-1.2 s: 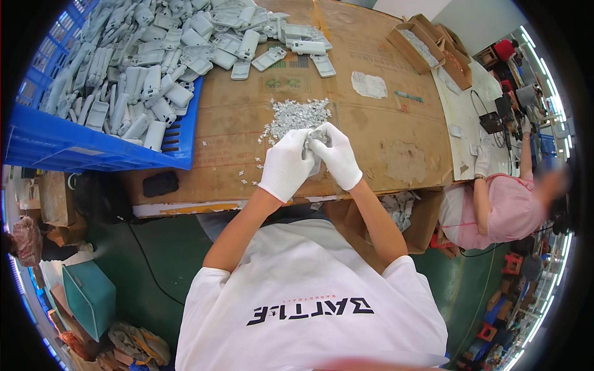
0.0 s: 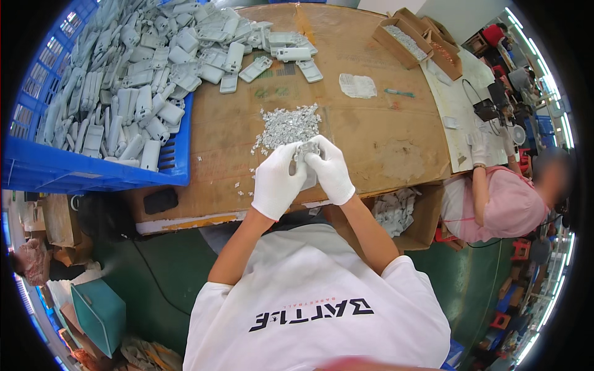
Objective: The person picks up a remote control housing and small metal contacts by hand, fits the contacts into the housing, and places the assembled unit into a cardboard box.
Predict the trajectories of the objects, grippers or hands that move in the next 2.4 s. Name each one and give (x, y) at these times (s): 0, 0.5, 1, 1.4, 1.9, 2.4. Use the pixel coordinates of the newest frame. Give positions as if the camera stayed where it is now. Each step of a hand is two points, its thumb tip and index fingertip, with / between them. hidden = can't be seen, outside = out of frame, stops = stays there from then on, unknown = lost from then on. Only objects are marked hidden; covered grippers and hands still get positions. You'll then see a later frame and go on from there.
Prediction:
light gray remote control housing: (308, 160) (323, 145) (442, 111) (437, 106) stops
light gray remote control housing: (310, 70) (310, 70) (310, 70) (310, 70) (321, 88) (280, 132)
light gray remote control housing: (294, 54) (294, 54) (294, 54) (294, 54) (302, 71) (298, 75)
left hand: (302, 160)/(301, 146) (313, 154)/(306, 140) (191, 307)/(191, 302) (200, 330)/(202, 327) (203, 345)/(205, 341) (251, 182)/(265, 171)
right hand: (307, 156)/(305, 154) (316, 173)/(321, 163) (438, 112)/(440, 111) (342, 89)/(339, 76) (329, 99)/(324, 93) (303, 151)/(295, 144)

